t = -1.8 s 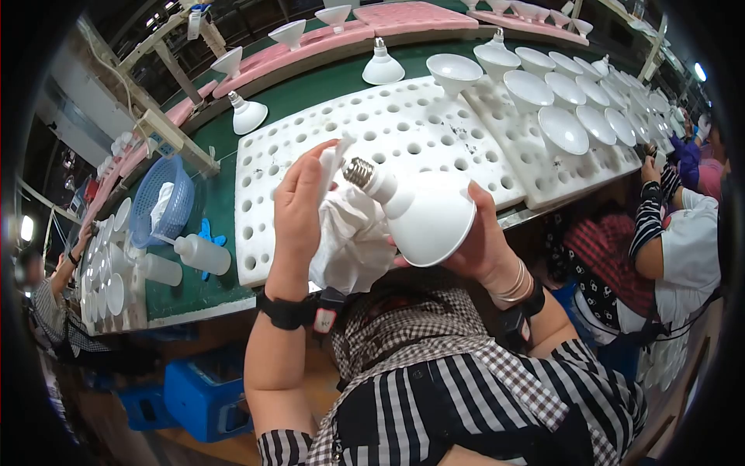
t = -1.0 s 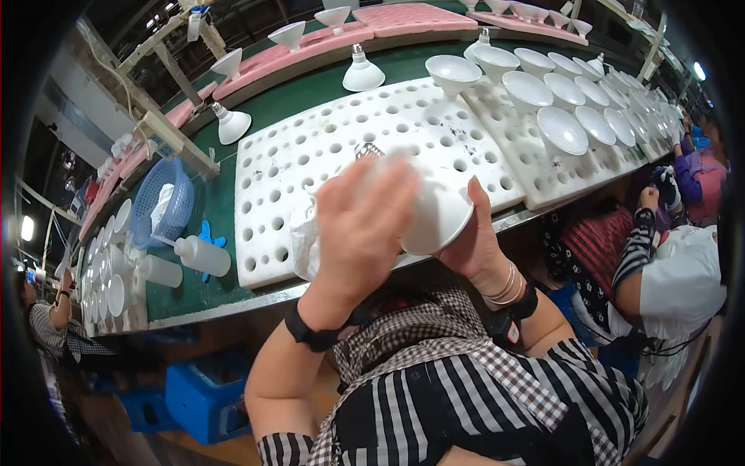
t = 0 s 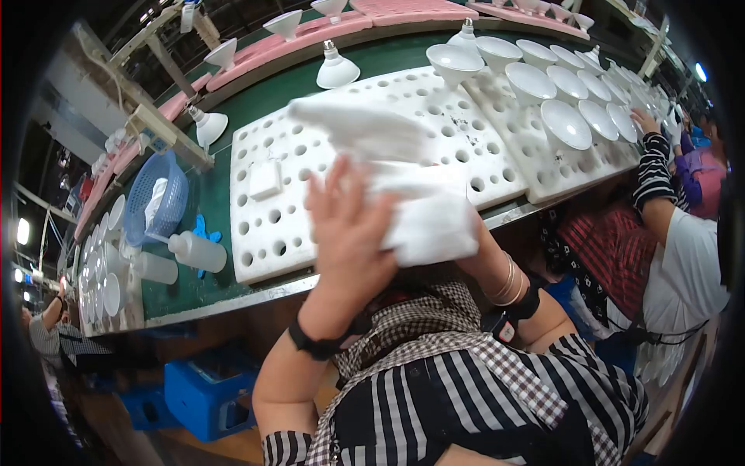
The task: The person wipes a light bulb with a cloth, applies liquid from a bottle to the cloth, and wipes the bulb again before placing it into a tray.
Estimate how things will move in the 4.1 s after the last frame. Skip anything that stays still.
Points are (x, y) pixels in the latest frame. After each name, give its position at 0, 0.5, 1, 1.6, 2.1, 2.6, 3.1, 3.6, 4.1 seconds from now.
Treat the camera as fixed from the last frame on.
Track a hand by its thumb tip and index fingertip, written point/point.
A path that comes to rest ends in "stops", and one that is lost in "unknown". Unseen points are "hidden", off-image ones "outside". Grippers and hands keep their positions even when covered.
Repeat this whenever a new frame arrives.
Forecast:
white reflector light bulb: (426, 214) (424, 216) (423, 217) (423, 218) (432, 219) (441, 219) (433, 220) (452, 204) (453, 243)
white wiping cloth: (402, 186) (324, 201) (473, 247) (386, 234) (455, 216) (306, 188) (378, 202) (323, 144) (457, 193)
left hand: (385, 225)/(376, 188) (299, 157)/(324, 160) (421, 245)/(459, 210) (391, 231)/(376, 202) (432, 225)/(428, 196) (273, 167)/(289, 147) (354, 182)/(364, 179) (312, 162)/(311, 146) (442, 202)/(433, 177)
right hand: (446, 204)/(423, 178) (442, 233)/(445, 164) (434, 263)/(424, 235) (472, 195)/(406, 190) (452, 219)/(419, 195) (491, 195)/(434, 188) (434, 292)/(474, 163) (509, 170)/(439, 167) (496, 177)/(438, 173)

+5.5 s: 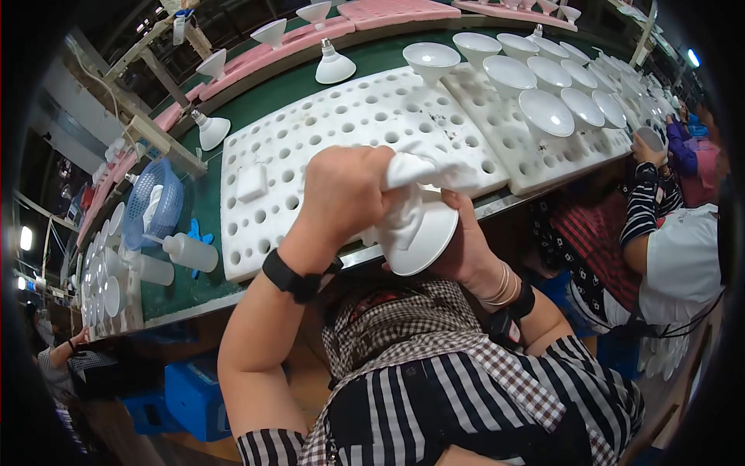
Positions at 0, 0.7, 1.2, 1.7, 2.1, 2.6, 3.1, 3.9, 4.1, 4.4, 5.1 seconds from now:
white reflector light bulb: (421, 233) (438, 193) (439, 203) (442, 203) (380, 185) (355, 194) (379, 182) (410, 194) (411, 192) (411, 186) (288, 65)
white wiping cloth: (413, 186) (323, 154) stops
left hand: (389, 181)/(388, 164) (366, 175)/(361, 144) (393, 185)/(399, 158) (371, 164)/(390, 181) (314, 189)/(321, 186) (286, 195)/(306, 197) (318, 195)/(323, 184) (376, 248)/(372, 232) (375, 245)/(373, 230) (374, 238)/(364, 210) (245, 63)/(253, 71)
right hand: (448, 189)/(397, 194) (459, 203)/(466, 142) (469, 170)/(419, 171) (463, 165)/(410, 172) (407, 163)/(387, 137) (403, 184)/(395, 155) (420, 160)/(399, 149) (456, 210)/(403, 155) (447, 217)/(404, 152) (445, 215)/(415, 141) (424, 183)/(419, 161)

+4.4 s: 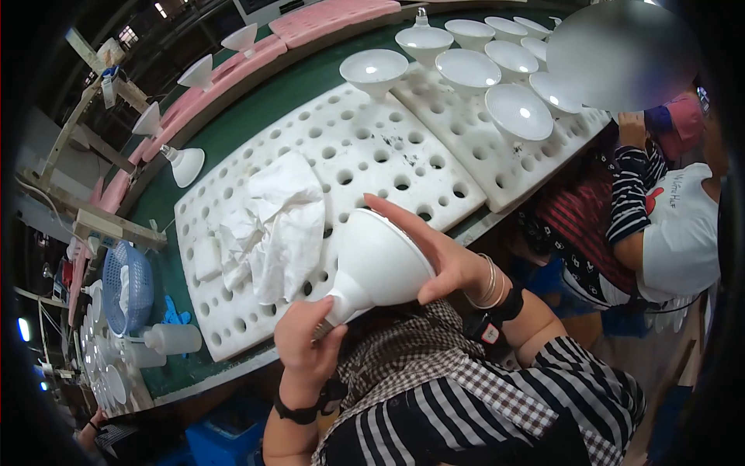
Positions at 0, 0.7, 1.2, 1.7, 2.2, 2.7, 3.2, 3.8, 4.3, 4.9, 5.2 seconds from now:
white reflector light bulb: (375, 263) (212, 118) (225, 123) (273, 120) (394, 247) (362, 231) (364, 219) (370, 218) (365, 225) (369, 216) (365, 218)
white wiping cloth: (276, 227) (276, 227) (276, 227) (276, 227) (276, 227) (276, 227) (276, 227) (276, 227) (276, 227) (282, 213) (314, 212)
small white sponge block: (207, 259) (207, 259) (207, 259) (207, 259) (207, 259) (207, 259) (208, 258) (330, 190) (261, 227) (207, 260) (207, 260)
left hand: (347, 323)/(327, 301) (165, 131)/(175, 138) (201, 114)/(203, 120) (207, 115)/(226, 118) (306, 243)/(328, 234) (281, 228)/(302, 225) (211, 260)/(201, 250) (341, 230)/(346, 192) (211, 227)/(205, 207) (277, 232)/(267, 213) (333, 204)/(316, 200)
right hand: (421, 306)/(370, 199) (391, 233)/(381, 209) (392, 232)/(383, 212) (394, 255)/(401, 156) (423, 329)/(415, 175) (382, 298)/(379, 164) (385, 272)/(374, 161) (382, 275)/(367, 167) (390, 275)/(369, 167) (384, 268)/(376, 160) (378, 269)/(370, 164)

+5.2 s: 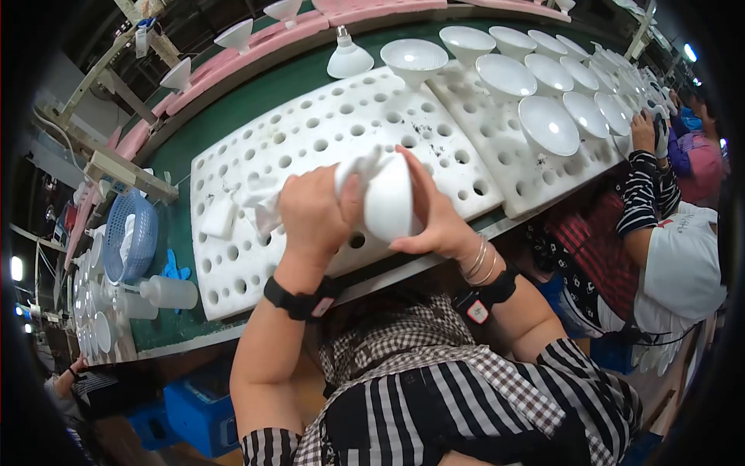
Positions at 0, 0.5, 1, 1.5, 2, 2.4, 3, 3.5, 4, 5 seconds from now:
white reflector light bulb: (388, 198) (399, 209) (397, 212) (401, 209) (399, 201) (399, 202) (399, 202) (401, 201) (288, 82) (255, 100)
white wiping cloth: (338, 184) (309, 167) (284, 179) (284, 179) (290, 174) (363, 189) (302, 194) (309, 198) stops
left hand: (358, 178)/(342, 172) (311, 197)/(275, 166) (323, 181)/(338, 199) (318, 171)/(346, 189) (299, 210)/(280, 185) (414, 227)/(422, 200) (298, 161)/(292, 149) (342, 153)/(348, 140) (255, 57)/(260, 61) (428, 77)/(418, 32)
right hand: (393, 250)/(400, 147) (390, 267)/(433, 161) (391, 267)/(423, 158) (405, 280)/(441, 146) (406, 249)/(424, 145) (396, 260)/(413, 154) (404, 252)/(415, 149) (449, 144)/(382, 167) (415, 171)/(402, 156) (416, 193)/(397, 172)

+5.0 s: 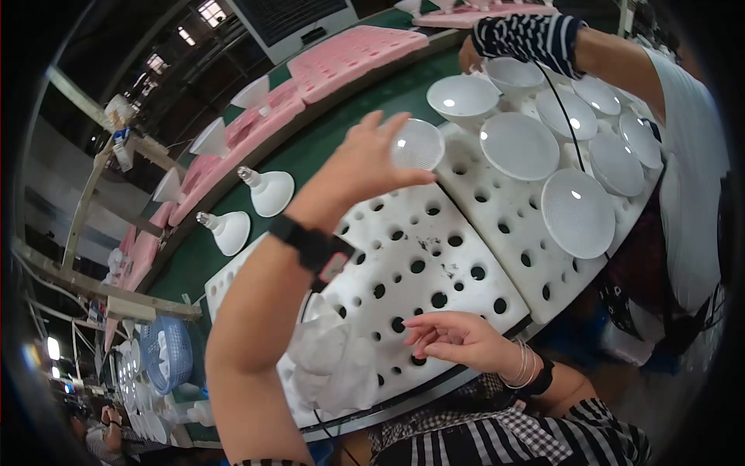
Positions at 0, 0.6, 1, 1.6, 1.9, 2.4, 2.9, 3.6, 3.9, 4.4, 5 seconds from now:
white reflector light bulb: (417, 147) (385, 114) (444, 367) (440, 433) (406, 401) (404, 385) (401, 378) (400, 375) (393, 390) (382, 374) (386, 362)
left hand: (425, 184)/(400, 115) (412, 149)/(378, 88) (451, 453)/(461, 379) outside/(435, 437) (416, 462)/(365, 396) (368, 434)/(369, 413) (374, 416)/(366, 407) (375, 412)/(370, 396) (357, 432)/(356, 402) (358, 418)/(349, 387) (359, 409)/(352, 378)
right hand: (427, 352)/(405, 325) (424, 347)/(407, 323) (461, 419)/(423, 338) (395, 432)/(378, 376) (395, 415)/(390, 367) (404, 420)/(396, 380) (410, 402)/(411, 358) (409, 399)/(408, 361) (404, 425)/(391, 382) (395, 398)/(378, 347) (404, 384)/(389, 340)

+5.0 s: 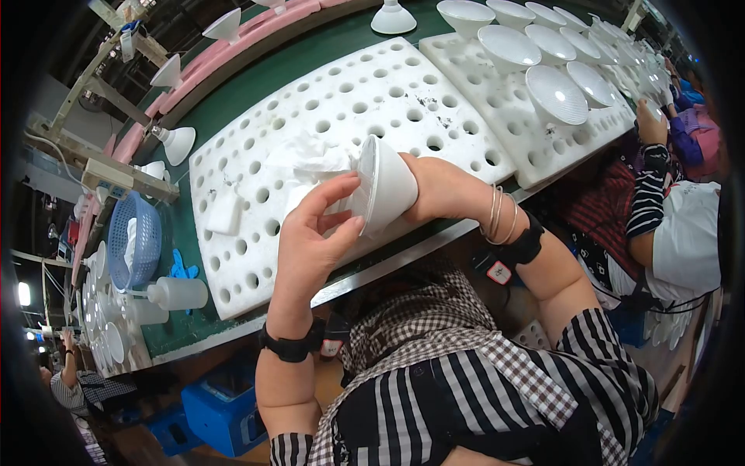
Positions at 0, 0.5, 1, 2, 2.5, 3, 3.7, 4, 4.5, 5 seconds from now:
white reflector light bulb: (387, 186) (387, 184) (385, 189) (385, 190) (385, 190) (386, 194) (383, 197) (384, 202) stops
left hand: (361, 220)/(357, 181) (363, 182)/(359, 160) (364, 188)/(366, 142) (362, 226)/(359, 160) (360, 232)/(350, 164) (364, 219)/(362, 152) (362, 230)/(350, 163) (366, 207)/(358, 145) (366, 189)/(362, 134) (366, 225)/(359, 154)

